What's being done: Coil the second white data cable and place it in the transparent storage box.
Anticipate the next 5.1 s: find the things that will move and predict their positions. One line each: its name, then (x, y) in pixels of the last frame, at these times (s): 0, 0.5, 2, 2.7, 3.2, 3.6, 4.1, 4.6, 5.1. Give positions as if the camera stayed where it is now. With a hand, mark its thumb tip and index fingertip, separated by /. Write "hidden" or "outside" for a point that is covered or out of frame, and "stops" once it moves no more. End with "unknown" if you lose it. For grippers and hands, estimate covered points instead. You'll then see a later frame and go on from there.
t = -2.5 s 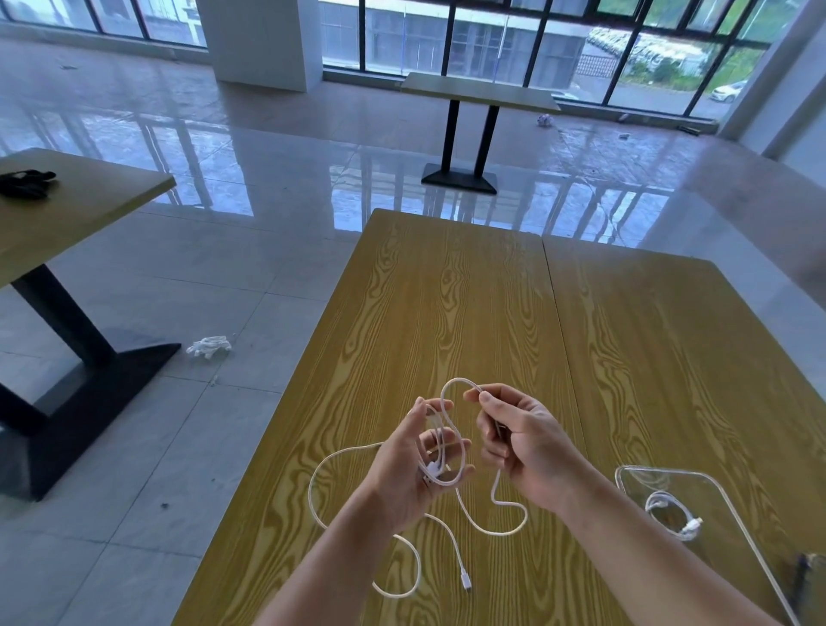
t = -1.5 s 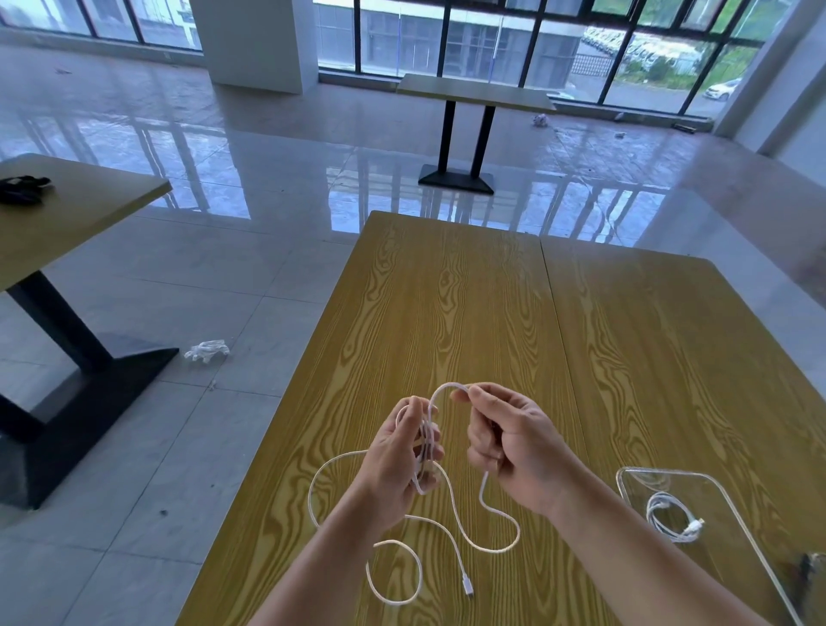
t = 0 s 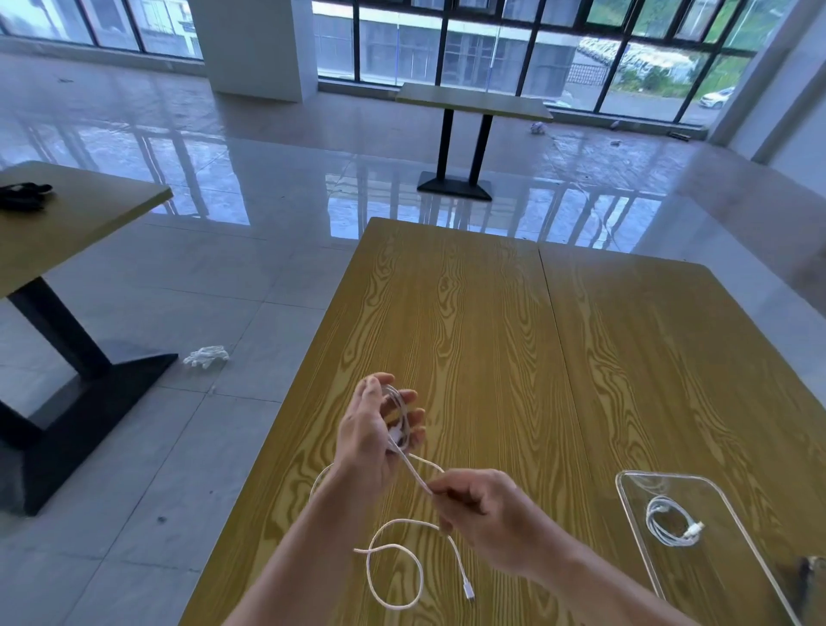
long white data cable: (399, 439) (363, 395) (398, 428) (395, 432) (350, 392) (382, 425) (390, 429) (411, 434) (387, 426)
left hand: (373, 380)/(399, 382) (338, 332)/(369, 336) (381, 365)/(410, 383) (382, 378)/(400, 384) (330, 341)/(351, 346) (378, 374)/(397, 386) (388, 383)/(402, 394) (403, 370)/(427, 392) (377, 381)/(389, 384)
right hand: (433, 494)/(418, 506) (455, 486)/(465, 514) (420, 429)/(418, 431) (411, 451)/(399, 461) (484, 476)/(489, 495) (477, 415)/(474, 431) (441, 410)/(431, 424) (421, 433)/(421, 450) (426, 452)/(416, 465)

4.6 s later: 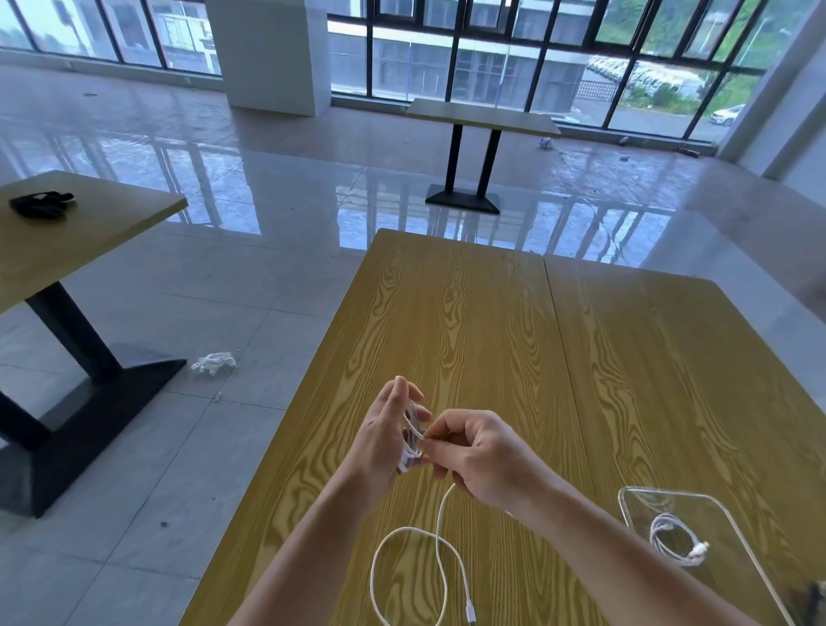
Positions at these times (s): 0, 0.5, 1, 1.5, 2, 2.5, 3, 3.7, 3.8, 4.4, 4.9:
long white data cable: (410, 441) (387, 433) (370, 411) (394, 442) (414, 443) (406, 445) (376, 410) (407, 440) (410, 445) (422, 462) (357, 408)
left hand: (404, 378)/(427, 401) (379, 388)/(390, 392) (369, 367)/(385, 373) (404, 398)/(417, 404) (412, 385)/(433, 401) (415, 395)/(419, 404) (379, 359)/(386, 367) (419, 402)/(424, 411) (423, 403)/(427, 413) (445, 402)/(443, 423) (345, 358)/(357, 360)
right hand: (420, 441)/(419, 458) (424, 460)/(414, 473) (489, 473)/(488, 490) (463, 436)/(460, 449) (419, 452)/(413, 464) (415, 458)/(410, 469) (466, 485)/(465, 501) (455, 435)/(440, 432) (450, 438)/(430, 430) (422, 452)/(415, 453) (440, 503)/(444, 516)

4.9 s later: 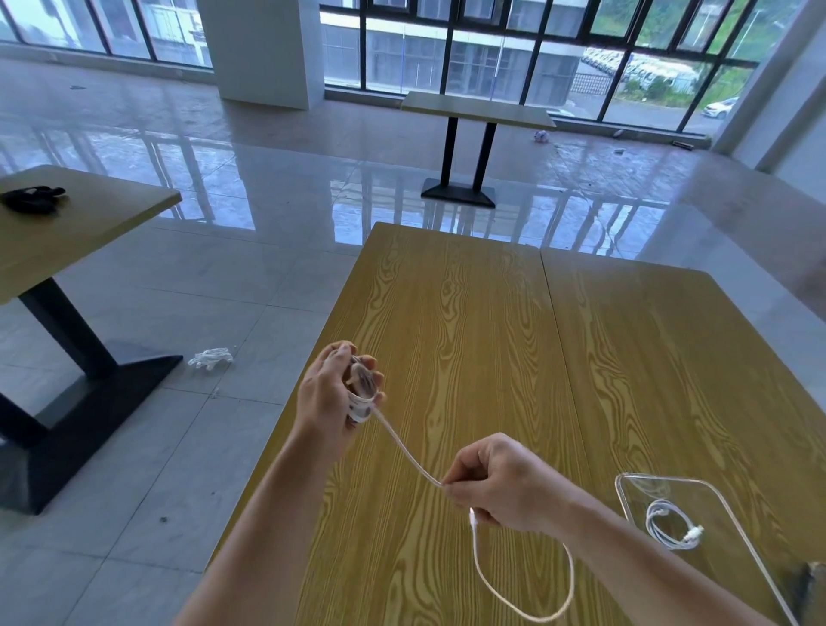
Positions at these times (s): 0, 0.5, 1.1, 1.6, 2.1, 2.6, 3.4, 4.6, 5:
long white data cable: (359, 398) (390, 409) (401, 412) (357, 394) (382, 414) (416, 432) (423, 441) (421, 431) (434, 440)
left hand: (347, 349)/(359, 351) (404, 356)/(405, 371) (420, 381)/(414, 378) (350, 357)/(353, 350) (395, 387)/(399, 380) (429, 392)/(431, 391) (440, 395)/(438, 398) (430, 388)/(435, 401) (444, 392)/(448, 405)
right hand: (443, 489)/(447, 502) (442, 468)/(442, 478) (442, 467)/(438, 478) (456, 474)/(442, 485) (479, 415)/(468, 429) (454, 408)/(429, 403) (437, 435)/(415, 434) (481, 418)/(478, 433) (449, 419)/(434, 414)

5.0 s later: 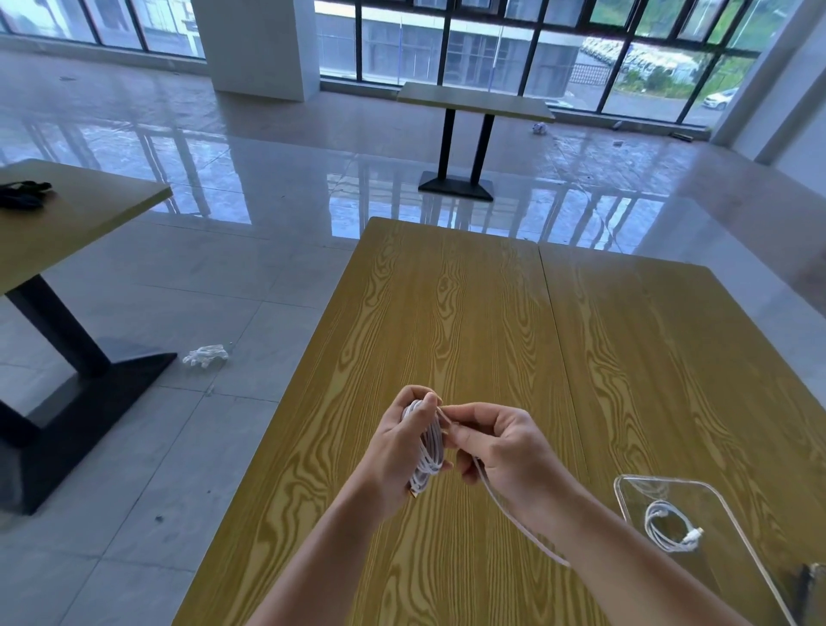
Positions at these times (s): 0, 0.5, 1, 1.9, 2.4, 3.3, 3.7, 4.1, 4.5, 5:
long white data cable: (427, 448) (418, 450) (419, 452) (401, 428) (419, 441) (415, 441) (405, 431) (407, 432) (413, 440) (435, 446)
left hand: (438, 398)/(442, 411) (435, 414)/(428, 407) (426, 416)/(428, 402) (406, 400)/(409, 383) (422, 416)/(427, 396) (420, 417)/(421, 393) (407, 408)/(402, 384) (410, 403)/(406, 383) (413, 399)/(416, 393) (437, 424)/(438, 395)
right hand: (442, 426)/(427, 422) (431, 452)/(407, 443) (423, 446)/(436, 447) (493, 456)/(491, 473) (470, 422)/(459, 408) (487, 408)/(477, 417) (468, 443)/(471, 469) (450, 441)/(448, 457) (444, 432)/(435, 435) (426, 439)/(433, 401)

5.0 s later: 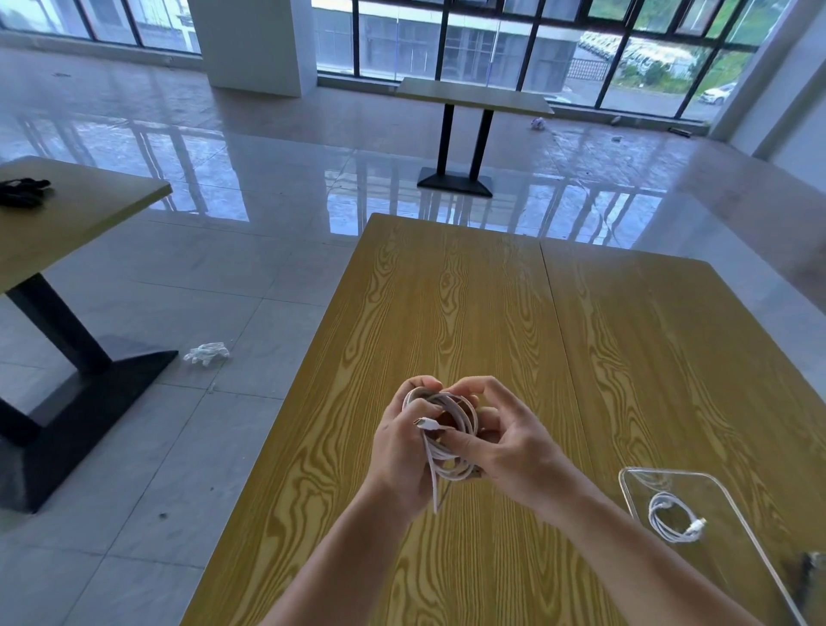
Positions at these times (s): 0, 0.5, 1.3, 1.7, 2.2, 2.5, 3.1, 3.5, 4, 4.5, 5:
long white data cable: (447, 439) (446, 441) (475, 475) (447, 437) (450, 428) (455, 431) (456, 435) (461, 442) (465, 447) (464, 451) (466, 443)
left hand: (447, 417)/(449, 389) (443, 418)/(449, 389) (497, 440)/(503, 408) (449, 398)/(440, 394) (444, 388)/(434, 386) (450, 391)/(444, 391) (456, 398)/(451, 393) (460, 406)/(458, 399) (424, 367)/(461, 397) (369, 344)/(405, 371) (449, 386)/(465, 412)
right hand: (438, 432)/(443, 394) (440, 426)/(443, 431) (460, 399)/(454, 392) (491, 418)/(484, 436) (481, 458)/(467, 431) (486, 439)/(471, 433) (486, 456)/(485, 440) (473, 435)/(477, 431) (465, 440)/(471, 426) (470, 444)/(479, 428) (470, 433)/(485, 427)

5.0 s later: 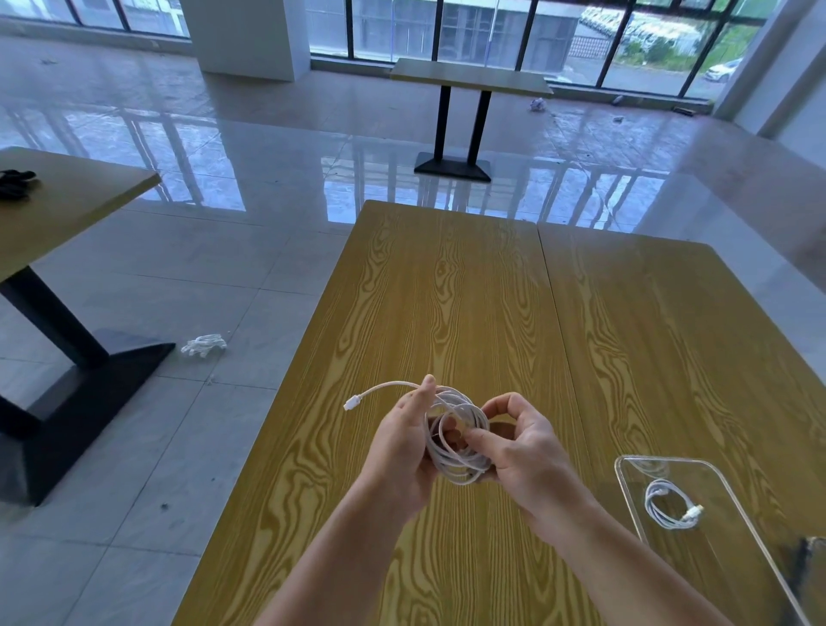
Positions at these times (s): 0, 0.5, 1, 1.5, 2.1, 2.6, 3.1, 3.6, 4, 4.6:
long white data cable: (456, 436) (444, 445) (456, 468) (460, 433) (462, 442) (460, 451) (450, 459) (466, 468) (477, 473) (464, 460)
left hand: (438, 378)/(456, 404) (442, 389)/(447, 400) (464, 405)/(461, 414) (454, 416)/(452, 393) (460, 416)/(461, 405) (459, 420)/(461, 412) (462, 422)/(460, 417) (469, 432)/(479, 425) (478, 464)/(494, 428) (464, 435)/(466, 423)
right hand: (460, 426)/(475, 420) (451, 446)/(459, 416) (451, 444)/(437, 398) (471, 418)/(465, 376) (469, 429)/(462, 418) (462, 445)/(451, 409) (457, 434)/(463, 434) (479, 382)/(477, 425) (482, 390)/(476, 413) (477, 410)/(479, 428)

